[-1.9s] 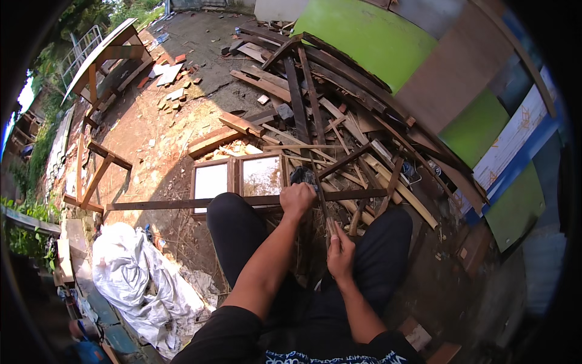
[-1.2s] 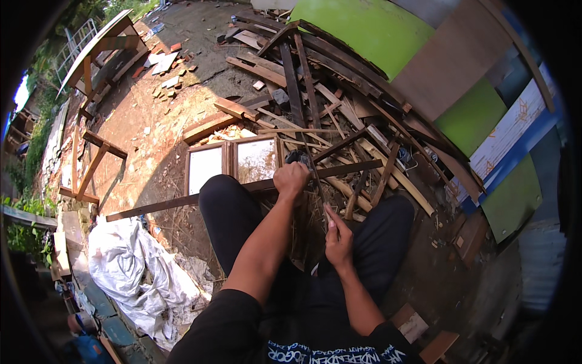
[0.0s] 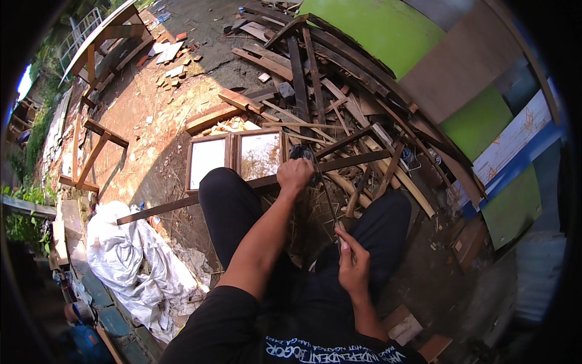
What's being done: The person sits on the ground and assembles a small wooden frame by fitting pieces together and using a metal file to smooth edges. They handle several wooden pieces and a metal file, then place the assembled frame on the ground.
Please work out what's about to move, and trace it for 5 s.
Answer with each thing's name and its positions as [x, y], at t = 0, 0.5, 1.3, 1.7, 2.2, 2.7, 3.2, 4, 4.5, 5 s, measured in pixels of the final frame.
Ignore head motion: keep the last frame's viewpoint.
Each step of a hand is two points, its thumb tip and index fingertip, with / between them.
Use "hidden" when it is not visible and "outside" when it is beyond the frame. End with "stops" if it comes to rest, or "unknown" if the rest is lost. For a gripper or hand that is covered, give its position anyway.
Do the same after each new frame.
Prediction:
hand saw with wooden handle: [331, 205] [329, 203] [335, 218] [331, 203] [332, 211] [323, 180] [326, 186] [337, 223] [336, 221] [337, 217]
right hand: [344, 239]/[338, 226] [340, 240]/[333, 227] [348, 256]/[346, 238] [345, 240]/[344, 222] [347, 250]/[348, 232] [332, 212]/[334, 198] [333, 231]/[341, 209] [347, 270]/[352, 244] [347, 273]/[352, 246] [350, 267]/[353, 240]

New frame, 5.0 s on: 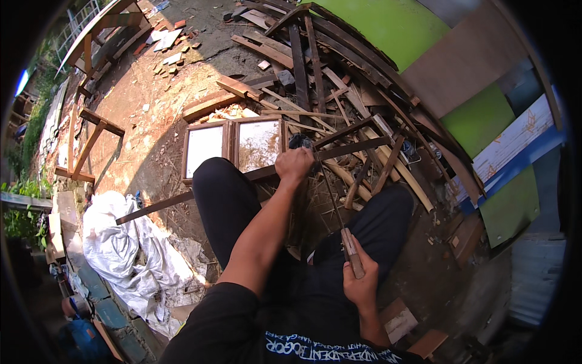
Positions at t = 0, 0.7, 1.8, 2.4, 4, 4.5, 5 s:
hand saw with wooden handle: [336, 208] [321, 168] [330, 195] [338, 216] [326, 182] [323, 169] [327, 180]
right hand: [349, 260]/[353, 232] [332, 212]/[335, 187] [342, 245]/[346, 216] [347, 264]/[353, 235] [329, 221]/[330, 220] [326, 206]/[334, 220] [346, 216]/[339, 236]

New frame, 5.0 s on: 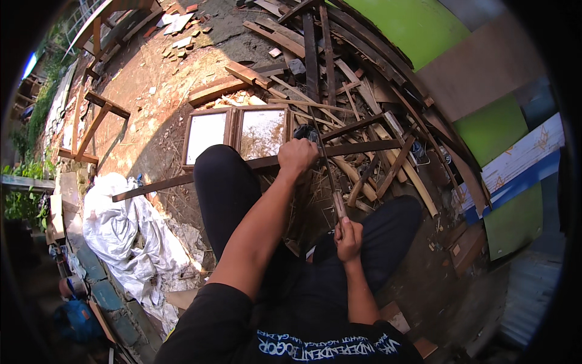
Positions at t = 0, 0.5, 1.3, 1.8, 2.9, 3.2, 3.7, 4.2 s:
hand saw with wooden handle: [331, 177] [333, 189] [337, 206] [335, 216] [333, 209] [327, 191] [330, 197] [328, 190]
right hand: [347, 216]/[339, 236] [350, 228]/[340, 249] [355, 249]/[344, 270] [349, 259]/[341, 281] [346, 256]/[340, 279] [335, 235]/[332, 258] [337, 242]/[338, 261] [337, 232]/[333, 255]

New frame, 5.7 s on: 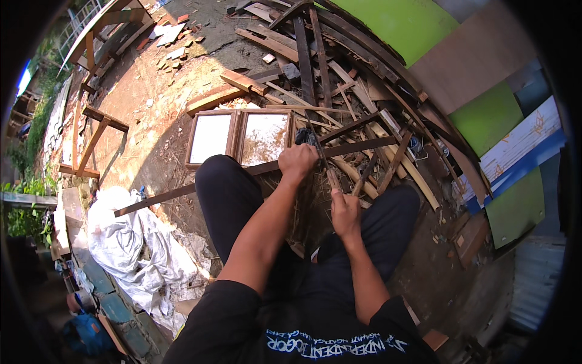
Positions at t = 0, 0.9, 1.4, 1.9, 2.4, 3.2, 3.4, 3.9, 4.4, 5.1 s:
hand saw with wooden handle: [326, 164] [333, 178] [336, 184] [336, 186] [333, 177] [333, 190] [339, 203] [341, 208] [340, 210] [328, 174]
right hand: [338, 188]/[337, 213] [350, 209]/[344, 234] [358, 217]/[351, 242] [357, 219]/[350, 244] [348, 209]/[346, 232] [349, 230]/[346, 254] [356, 246]/[353, 270] [361, 254]/[356, 277] [360, 255]/[357, 278] [337, 210]/[337, 228]

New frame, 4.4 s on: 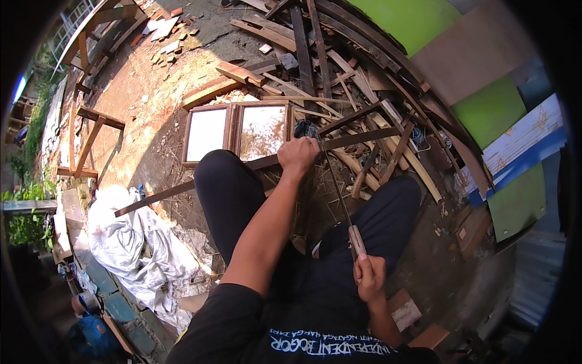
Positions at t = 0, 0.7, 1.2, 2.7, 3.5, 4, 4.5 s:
long dark wooden strip: [264, 162] [266, 169] [272, 169] [276, 160] [234, 128] [252, 131] [261, 134]
hand saw with wooden handle: [344, 206] [331, 168] [327, 175] [327, 167] [327, 119] [331, 126] [334, 146]
left hand: [309, 138]/[303, 148] [311, 145]/[308, 155] [307, 145]/[306, 154] [289, 164]/[284, 145] [297, 127]/[284, 117] [313, 127]/[308, 120] [325, 117]/[316, 121]
right hand: [364, 252]/[360, 276] [341, 205]/[340, 224] [336, 213]/[335, 219] [339, 215]/[340, 230] [351, 127]/[347, 144] [343, 152]/[343, 163] [338, 181]/[329, 191]

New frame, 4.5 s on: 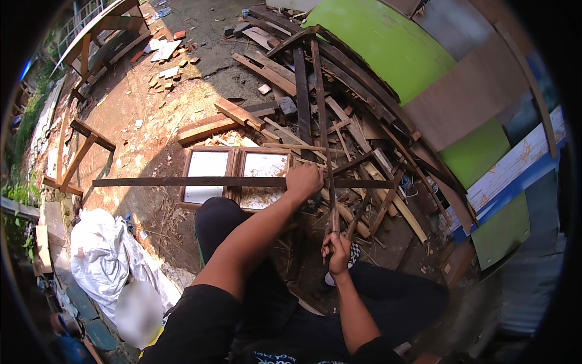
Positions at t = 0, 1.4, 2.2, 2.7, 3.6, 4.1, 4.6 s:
hand saw with wooden handle: [332, 199] [333, 223] [337, 249] [333, 245] [335, 254] [338, 254] [333, 245]
left hand: [322, 168]/[312, 172] [304, 167]/[297, 175] [310, 169]/[302, 177] [312, 173]/[303, 179] [309, 178]/[303, 187] [310, 179]/[303, 189] [310, 183]/[304, 192]
right hand: [334, 233]/[326, 242] [343, 255]/[334, 273] [348, 284]/[341, 302] [344, 284]/[337, 304] [348, 291]/[336, 311] [351, 291]/[340, 310] [342, 283]/[334, 301]

